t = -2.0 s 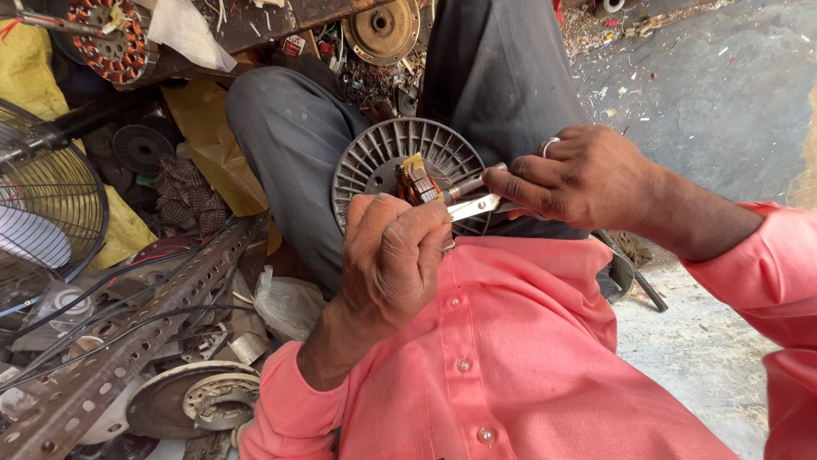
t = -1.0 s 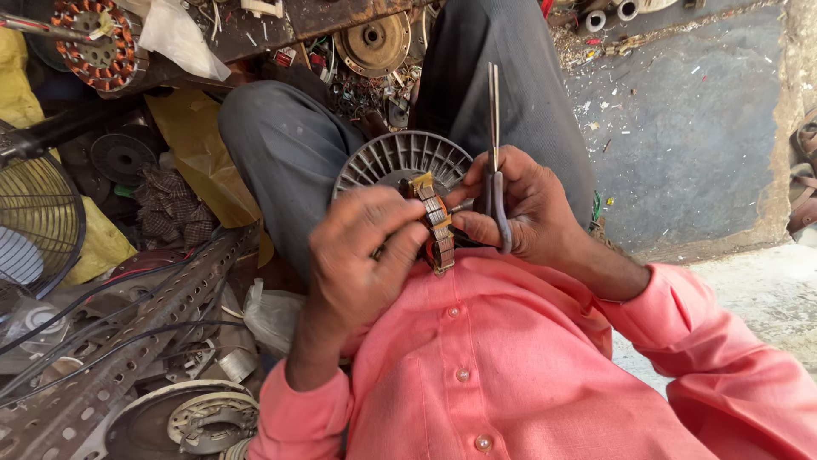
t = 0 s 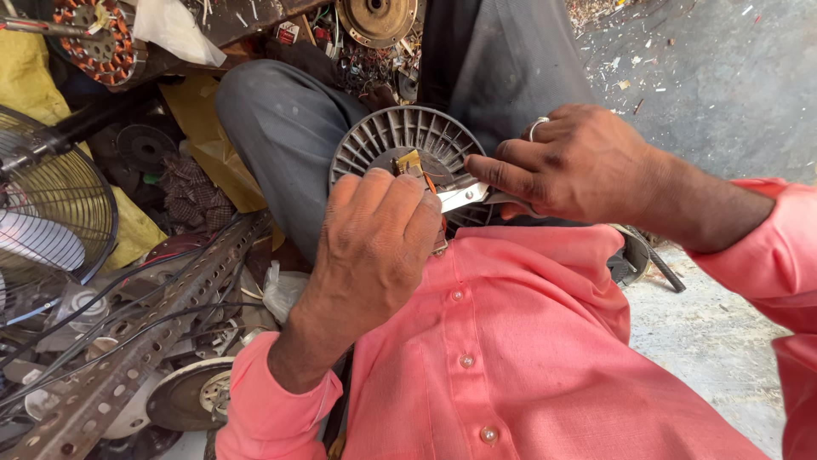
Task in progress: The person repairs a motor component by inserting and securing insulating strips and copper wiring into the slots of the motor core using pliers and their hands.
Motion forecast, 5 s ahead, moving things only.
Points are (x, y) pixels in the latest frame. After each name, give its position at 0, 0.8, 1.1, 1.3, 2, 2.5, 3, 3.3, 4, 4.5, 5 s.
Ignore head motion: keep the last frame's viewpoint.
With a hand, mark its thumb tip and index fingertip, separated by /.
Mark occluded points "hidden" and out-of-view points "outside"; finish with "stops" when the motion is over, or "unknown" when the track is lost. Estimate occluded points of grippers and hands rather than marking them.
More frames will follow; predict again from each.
grey-handled metal scissors: (481, 193) (516, 131) (518, 137) (521, 162) (476, 184) (462, 187) outside outside outside outside outside
copper-wound motor stator with shaft: (424, 192) (419, 203) (405, 223) (405, 230) (420, 231) (416, 235) (412, 181) (412, 181) (412, 181) (412, 181) (419, 197)
thin yellow blade tool: hidden hidden hidden hidden hidden hidden hidden hidden hidden outside (274, 99)
left hand: (433, 219)/(428, 210) (377, 214)/(361, 219) (398, 180)/(393, 148) (394, 200)/(402, 175) (412, 214)/(419, 184) (407, 199)/(402, 186) (329, 169)/(322, 155) (322, 140)/(316, 136) outside outside (325, 258)/(331, 230)
right hand: (509, 216)/(476, 164) (534, 197)/(505, 116) (534, 200)/(509, 123) (551, 213)/(510, 144) (508, 217)/(458, 164) (497, 219)/(448, 169) outside outside outside outside (415, 268)/(375, 139)

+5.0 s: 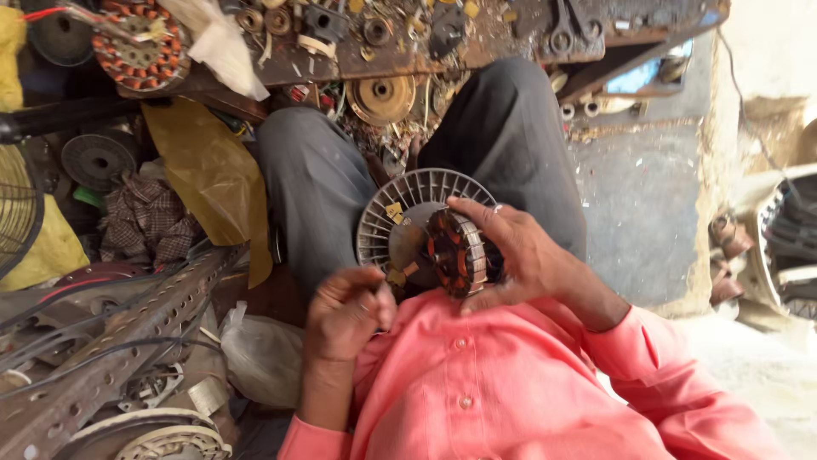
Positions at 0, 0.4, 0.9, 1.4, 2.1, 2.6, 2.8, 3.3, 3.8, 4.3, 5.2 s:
copper-wound motor stator with shaft: (458, 253) (451, 262) (453, 265) (448, 264) (445, 265) (444, 266) (447, 264) (449, 263) (447, 259) (449, 255) (444, 265)
thin yellow blade tool: (341, 145) (336, 263) (342, 246) (451, 256) (440, 260) (438, 258) (438, 258) (436, 256) (445, 252) (442, 255) (438, 261)
left hand: (367, 298)/(376, 271) (300, 278)/(299, 267) (344, 248)/(333, 243) (437, 257)/(434, 247) (428, 259)/(427, 253) (425, 280)/(426, 255) (429, 281)/(426, 259) (420, 277)/(418, 251) (429, 270)/(426, 247) (433, 272)/(433, 254) (412, 270)/(426, 252)
right hand: (467, 314)/(451, 196) (461, 310)/(432, 204) (473, 265)/(432, 207) (470, 265)/(432, 209) (459, 262)/(426, 217) (457, 269)/(424, 219) (463, 273)/(424, 223) (465, 257)/(427, 210) (469, 257)/(429, 211) (466, 265)/(428, 207) (459, 265)/(424, 212)

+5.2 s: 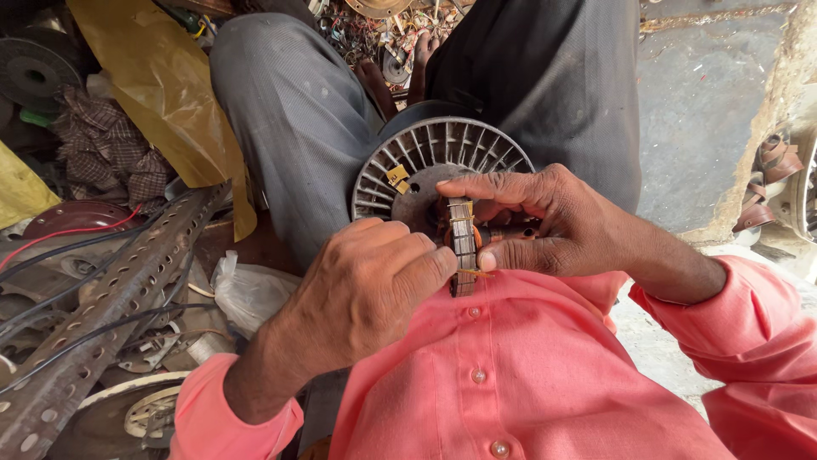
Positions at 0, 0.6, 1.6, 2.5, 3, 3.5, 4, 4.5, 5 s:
thin yellow blade tool: (462, 271) hidden (453, 269) (448, 300) (426, 246) (420, 238) (466, 264) (465, 258) (444, 262)
left hand: (429, 280)/(448, 258) (432, 278)/(435, 253) (431, 283)/(435, 261) (421, 313)/(410, 294) (443, 268)/(435, 244) (428, 262)/(426, 230) (447, 266)/(445, 259) (447, 266)/(448, 244) (441, 281)/(436, 253)
right hand: (485, 264)/(443, 188) (478, 275)/(437, 189) (483, 261)/(440, 190) (490, 266)/(437, 191) (475, 267)/(433, 190) (490, 267)/(448, 172) (493, 255)/(451, 176) (491, 259)/(448, 175) (485, 260)/(445, 180)

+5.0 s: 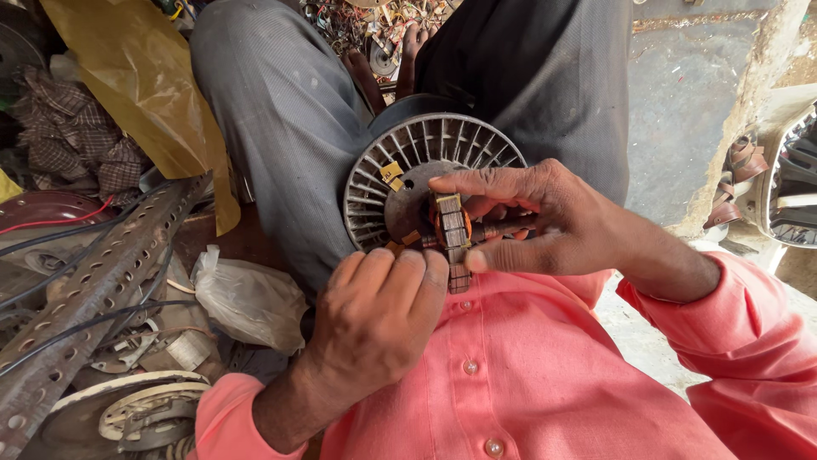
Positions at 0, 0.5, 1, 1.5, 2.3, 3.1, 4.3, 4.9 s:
thin yellow blade tool: (438, 268) (415, 273) (423, 254) (424, 248) (452, 277) hidden hidden (373, 238)
left hand: (433, 285)/(429, 257) (384, 279)/(383, 265) (443, 260)/(435, 241) (410, 255)/(417, 240) (434, 290)/(437, 263) (427, 286)/(425, 277) (431, 291)/(433, 270) (381, 256)/(380, 243)
right hand: (477, 263)/(438, 182) (485, 251)/(437, 177) (481, 253)/(441, 173) (485, 262)/(445, 191) (475, 275)/(436, 193) (477, 266)/(430, 196) (478, 274)/(435, 195) (484, 271)/(441, 198)

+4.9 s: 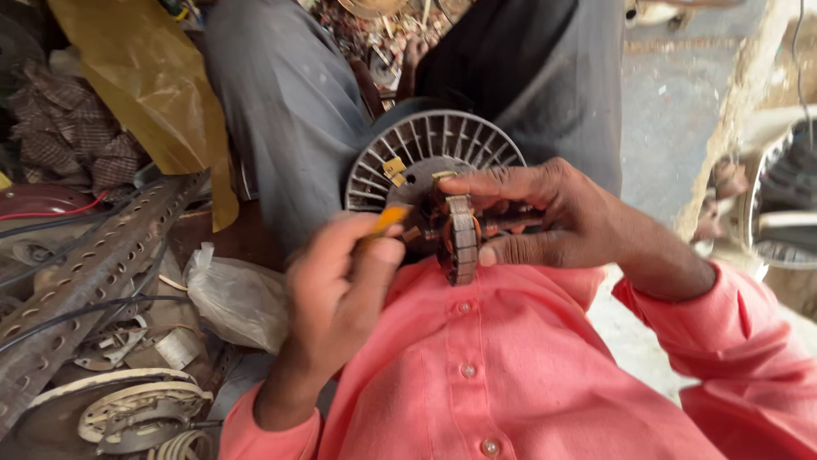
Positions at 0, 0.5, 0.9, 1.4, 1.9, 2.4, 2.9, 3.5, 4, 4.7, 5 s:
thin yellow blade tool: (382, 225) (425, 255) (415, 220) (457, 257) (458, 260) (456, 258) (455, 260) (431, 245) (418, 233) (454, 260) (451, 262)
left hand: (389, 243)/(388, 230) (447, 262)/(432, 246) (406, 237)/(412, 214) (435, 261)/(437, 253) (438, 264)/(438, 251) (436, 265)/(438, 243) (432, 254)/(428, 242) (447, 257)/(437, 241) (434, 250)/(432, 221) (432, 273)/(433, 247) (434, 264)/(427, 257)
right hand: (489, 260)/(448, 188) (479, 266)/(442, 169) (481, 252)/(448, 157) (486, 251)/(449, 165) (480, 265)/(448, 166) (479, 258)/(447, 166) (478, 258)/(446, 162) (486, 261)/(449, 163) (487, 259)/(447, 167) (480, 265)/(441, 165) (477, 263)/(439, 169)

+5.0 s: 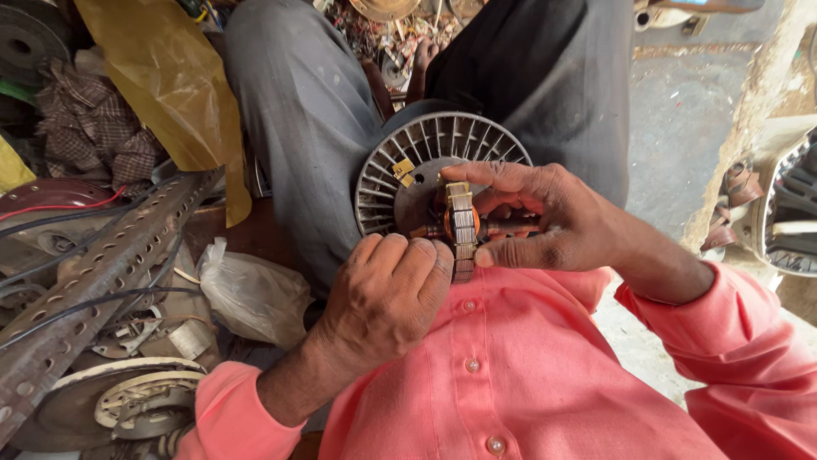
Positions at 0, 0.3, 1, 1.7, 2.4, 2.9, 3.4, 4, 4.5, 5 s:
thin yellow blade tool: (458, 261) (447, 275) (465, 266) (447, 256) (432, 248) (424, 243) (462, 263) (462, 263) (421, 281) (435, 247)
left hand: (441, 262)/(435, 255) (419, 290)/(421, 264) (438, 275)/(441, 257) (441, 260)/(442, 244) (453, 265)/(446, 247) (449, 255)/(444, 241) (439, 261)/(436, 243) (438, 245)/(439, 231) (406, 272)/(401, 269) (449, 259)/(442, 245)
right hand: (484, 262)/(448, 169) (491, 253)/(451, 175) (493, 275)/(452, 183) (485, 261)/(454, 178) (495, 261)/(454, 182) (490, 246)/(453, 176) (487, 251)/(453, 178) (488, 259)/(452, 180) (494, 252)/(452, 178) (483, 266)/(456, 161)

